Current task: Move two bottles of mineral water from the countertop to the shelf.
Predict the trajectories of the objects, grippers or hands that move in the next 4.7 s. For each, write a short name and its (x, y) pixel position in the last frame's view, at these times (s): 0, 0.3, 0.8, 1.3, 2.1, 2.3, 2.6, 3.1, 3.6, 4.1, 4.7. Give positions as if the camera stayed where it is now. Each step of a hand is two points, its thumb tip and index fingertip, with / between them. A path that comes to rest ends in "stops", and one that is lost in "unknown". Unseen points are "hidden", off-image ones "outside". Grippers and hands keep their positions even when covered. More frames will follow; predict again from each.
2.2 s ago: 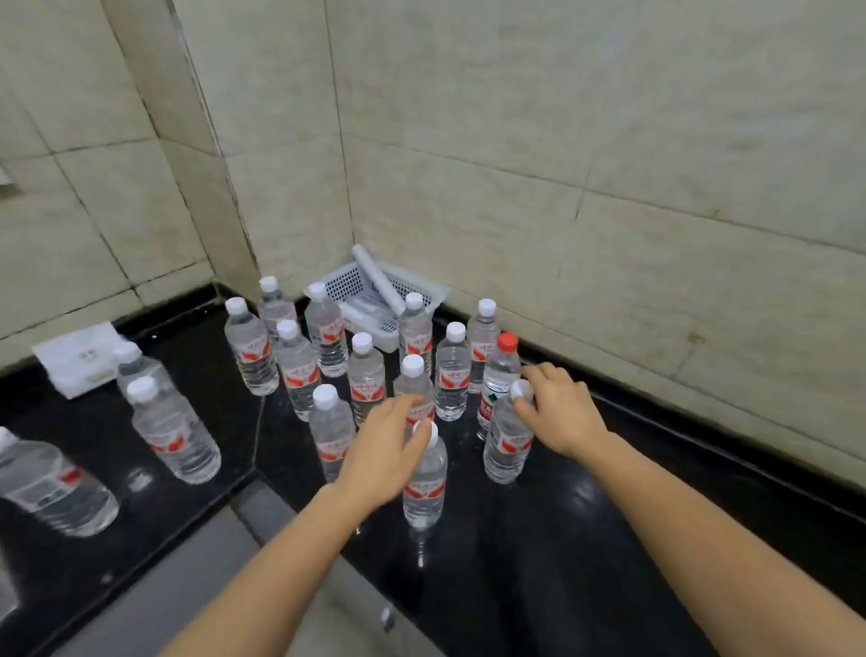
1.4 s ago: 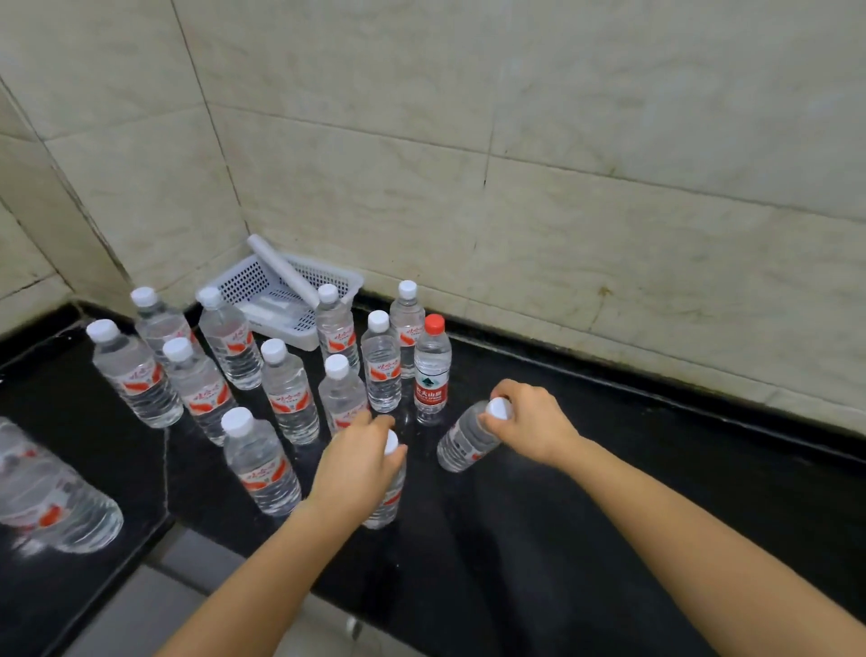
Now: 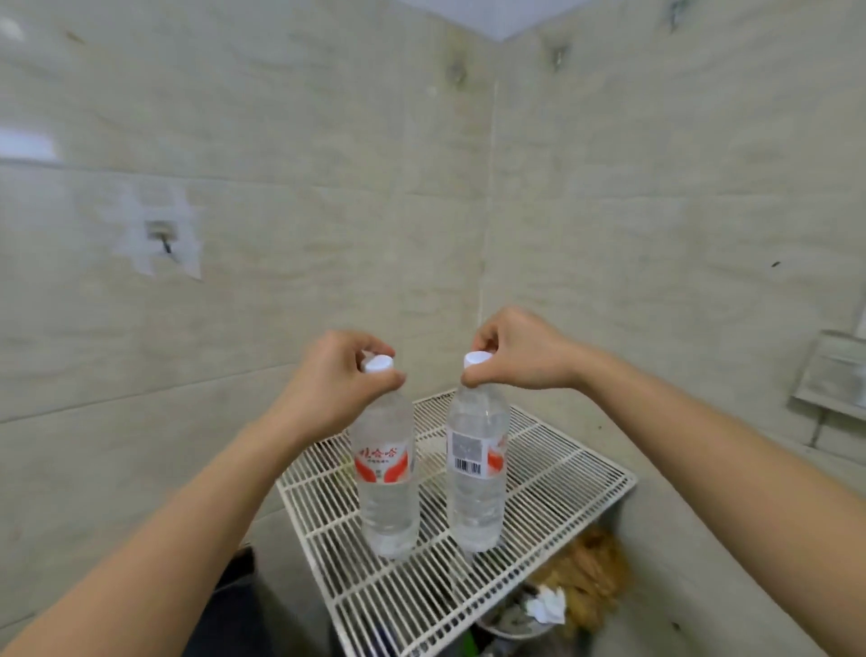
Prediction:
white-capped water bottle: (384, 463) (440, 406) (465, 361) stops
white-capped water bottle: (476, 458) (503, 406) (498, 368) (482, 365) (480, 370) (478, 370) (478, 371) (480, 384) stops
left hand: (404, 374)/(398, 360) (457, 347)/(448, 341) (473, 314)/(463, 312) (466, 312)/(454, 312) (477, 313)/(462, 311) (476, 315)/(459, 312) (475, 314)/(460, 311) (441, 333)/(423, 325) (121, 547)/(90, 539) unknown
right hand: (464, 378)/(488, 373) (493, 345)/(506, 343) (493, 318)/(513, 316) (479, 317)/(500, 314) (481, 321)/(491, 326) (479, 320)/(485, 324) (480, 319)/(483, 321) (473, 306)/(471, 297) (202, 522)/(201, 491) unknown

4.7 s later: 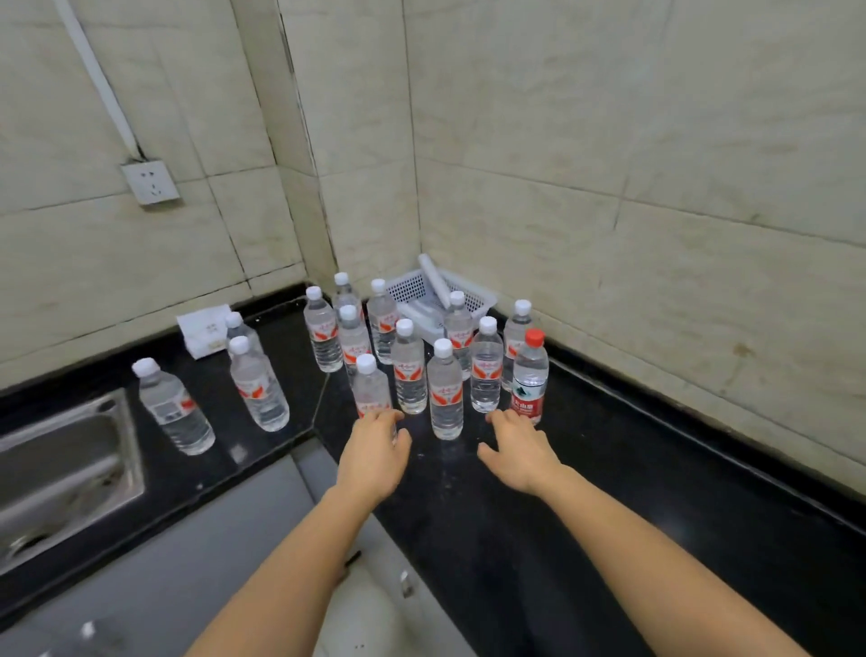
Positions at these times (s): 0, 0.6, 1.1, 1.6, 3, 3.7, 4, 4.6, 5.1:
white-capped water bottle: (371, 393) (371, 393) (373, 403) (488, 468) hidden hidden hidden hidden hidden
white-capped water bottle: (445, 390) (445, 390) (443, 398) (581, 532) hidden hidden hidden hidden hidden
left hand: (403, 431)/(401, 418) (374, 352)/(361, 353) (378, 356)/(365, 365) (521, 437)/(507, 433) unknown
right hand: (478, 442)/(487, 412) (427, 354)/(441, 327) (432, 361)/(445, 350) (591, 486)/(597, 479) unknown

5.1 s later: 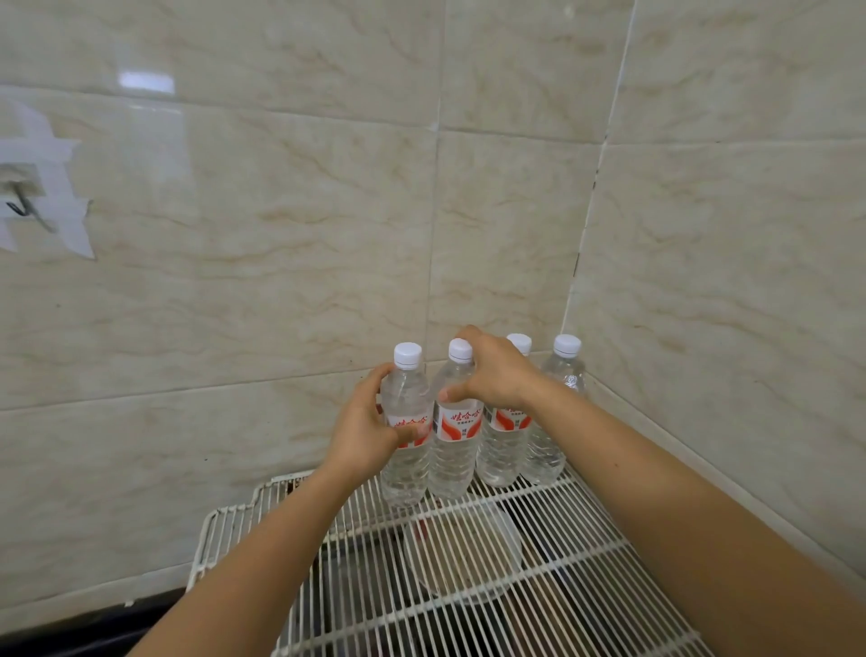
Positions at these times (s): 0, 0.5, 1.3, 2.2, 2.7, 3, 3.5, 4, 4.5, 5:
white-capped water bottle: (406, 428) (410, 408) stops
white-capped water bottle: (456, 423) (461, 404) stops
left hand: (429, 428)/(396, 362) (397, 422)/(361, 362) unknown
right hand: (436, 393)/(453, 346) (434, 364)/(447, 314) unknown

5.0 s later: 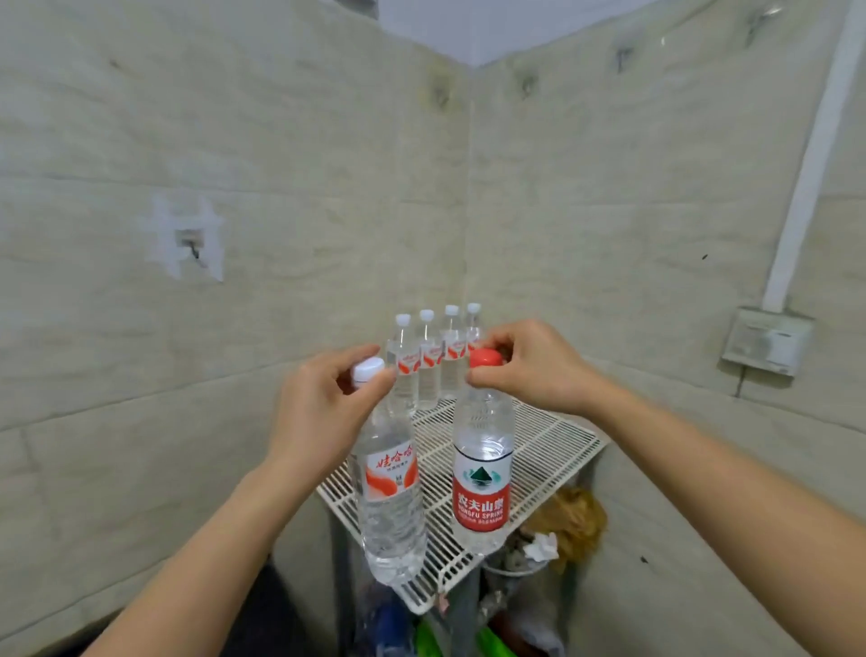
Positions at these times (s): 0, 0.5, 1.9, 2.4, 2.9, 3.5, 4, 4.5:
white-capped water bottle: (387, 473) (471, 380) (479, 364) (480, 365) (477, 371) stops
red-capped water bottle: (483, 455) (518, 369) (508, 351) (510, 350) (511, 341) stops
left hand: (398, 367)/(387, 342) (483, 312)/(465, 294) (493, 320)/(486, 322) (494, 319)/(475, 307) (461, 335)/(448, 328) (211, 640)/(182, 619) unknown
right hand: (468, 378)/(496, 378) (510, 321)/(519, 321) (497, 324)/(500, 323) (498, 328)/(496, 323) (483, 317)/(477, 310) (268, 566)/(251, 542) unknown

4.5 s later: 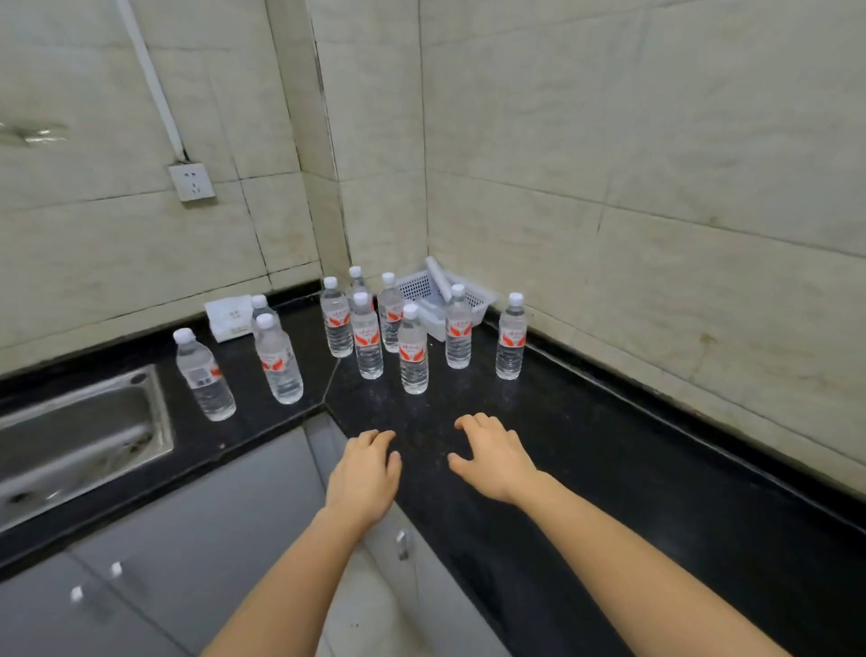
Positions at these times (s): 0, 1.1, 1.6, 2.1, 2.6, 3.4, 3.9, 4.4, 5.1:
white-capped water bottle: (367, 336) (367, 336) (366, 340) (416, 384) (630, 554) hidden hidden hidden hidden
white-capped water bottle: (413, 350) (413, 350) (415, 356) (456, 409) (724, 639) hidden hidden hidden hidden
left hand: (394, 445)/(388, 424) (370, 294)/(370, 287) (366, 315)/(361, 306) (420, 350)/(426, 340) (671, 522)/(679, 503) unknown
right hand: (449, 450)/(457, 420) (396, 317)/(411, 298) (404, 330)/(414, 327) (446, 361)/(460, 361) (745, 571)/(766, 562) unknown

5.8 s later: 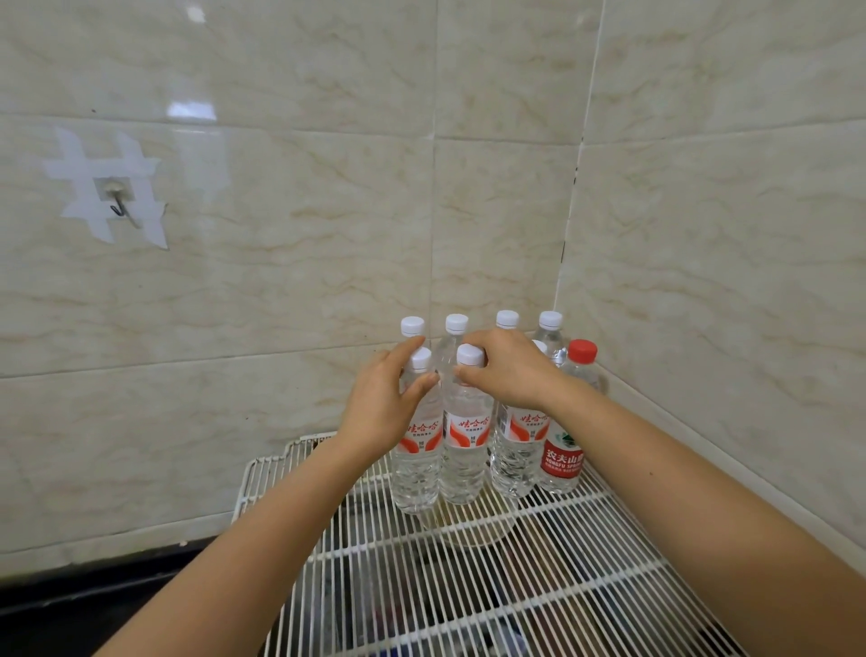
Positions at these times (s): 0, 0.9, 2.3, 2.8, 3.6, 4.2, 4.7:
left hand: (436, 370)/(419, 331) (419, 390)/(404, 348) unknown

